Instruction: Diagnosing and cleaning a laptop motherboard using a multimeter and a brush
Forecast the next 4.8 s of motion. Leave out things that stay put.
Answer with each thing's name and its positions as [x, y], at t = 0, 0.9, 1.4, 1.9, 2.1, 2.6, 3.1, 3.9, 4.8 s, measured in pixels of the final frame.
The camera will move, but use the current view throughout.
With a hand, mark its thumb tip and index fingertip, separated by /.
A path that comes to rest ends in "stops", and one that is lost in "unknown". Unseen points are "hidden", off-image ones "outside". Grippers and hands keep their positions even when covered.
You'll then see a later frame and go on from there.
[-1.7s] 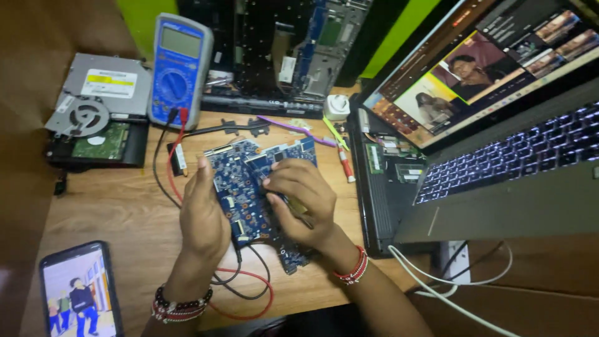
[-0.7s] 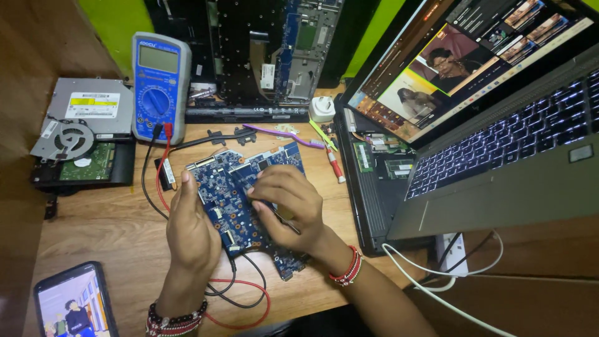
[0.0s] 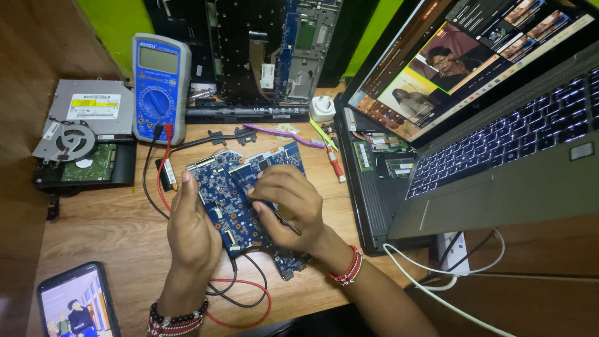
black tweezers: [275, 211] [274, 211] [265, 212] [258, 210] [256, 207] [250, 202] [250, 203] [252, 201] [261, 196]
left hand: [184, 175]/[213, 161] [184, 173]/[214, 160] [187, 175]/[211, 168] [186, 171]/[218, 172] [189, 174]/[221, 173] [189, 175]/[223, 174] [190, 176]/[223, 170] [190, 175]/[221, 172] [219, 178]/[245, 176]
right hand: [253, 202]/[247, 197] [252, 201]/[246, 197] [243, 207]/[244, 201] [238, 209]/[238, 202] [239, 206]/[238, 200] [244, 201]/[239, 201] [243, 206]/[240, 205] [246, 205]/[247, 204] [256, 204]/[260, 200]

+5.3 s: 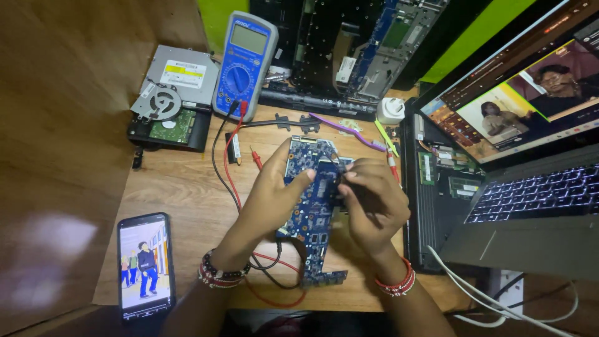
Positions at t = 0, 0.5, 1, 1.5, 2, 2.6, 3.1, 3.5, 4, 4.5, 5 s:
blue laptop motherboard: [315, 205] [324, 208] [322, 208] [325, 208] stops
black tweezers: [349, 183] [371, 168] [370, 168] [370, 169] [371, 168] [372, 168] [373, 168] [375, 173] stops
left hand: [319, 173]/[326, 154] [324, 171]/[328, 146] [322, 172]/[327, 143] [323, 173]/[329, 142] [323, 172]/[329, 139] [322, 173]/[326, 137] [323, 173]/[331, 140] [324, 174]/[332, 142] [325, 174]/[329, 138] stops
right hand: [340, 183]/[346, 178] [356, 163]/[363, 162] [357, 164]/[364, 164] [356, 163]/[363, 163] [357, 163]/[364, 163] [358, 164]/[364, 163] [358, 162]/[364, 163] [357, 166]/[365, 167] stops

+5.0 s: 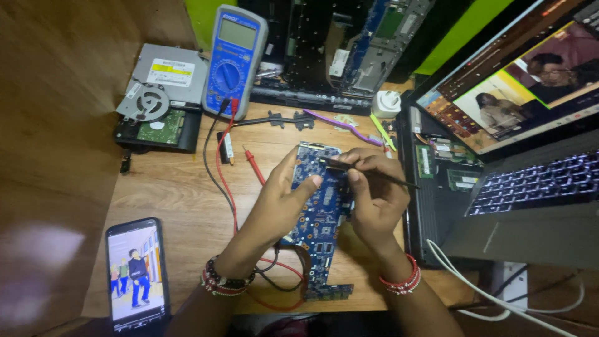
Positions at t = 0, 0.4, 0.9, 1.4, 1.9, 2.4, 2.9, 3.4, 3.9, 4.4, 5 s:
black tweezers: [370, 173] [372, 172] [372, 171] [373, 174] [373, 177] [372, 179] [357, 182] [363, 186] stops
left hand: [317, 173]/[319, 136] [324, 175]/[326, 141] [327, 174]/[328, 142] [322, 175]/[329, 150] [324, 176]/[330, 154] [324, 176]/[330, 149] [321, 174]/[322, 138] stops
right hand: [353, 169]/[360, 170] [357, 166]/[362, 169] [359, 169]/[363, 166] [360, 170]/[364, 171] [359, 173]/[365, 175] [354, 174]/[359, 176] [339, 174]/[355, 175] [341, 173]/[351, 179] stops

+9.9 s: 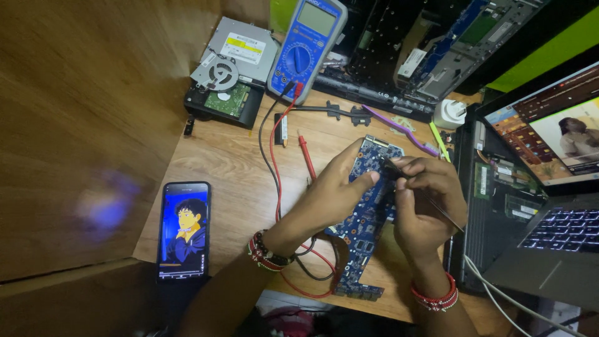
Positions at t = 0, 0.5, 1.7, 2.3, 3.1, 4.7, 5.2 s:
blue laptop motherboard: [367, 208] [367, 208] [367, 207] [364, 204] [367, 200] [352, 209] [352, 209]
black tweezers: [422, 194] [422, 194] [421, 195] [433, 194] [432, 173] [416, 184] [413, 188]
right hand: [400, 176]/[409, 186] [397, 175]/[406, 184] [395, 175]/[406, 184] [410, 176]/[419, 184] [426, 160]/[446, 121] [410, 158]/[396, 169] [409, 161]/[394, 173]

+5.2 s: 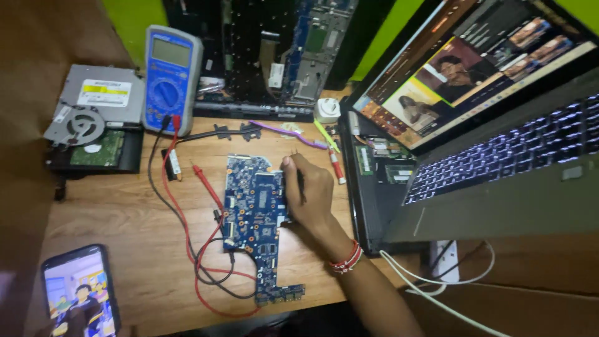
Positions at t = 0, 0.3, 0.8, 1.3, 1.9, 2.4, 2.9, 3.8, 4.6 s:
right hand: [288, 161]/[283, 174] [287, 160]/[282, 173] [292, 162]/[286, 178] [288, 168]/[278, 179] [283, 167]/[281, 185] stops

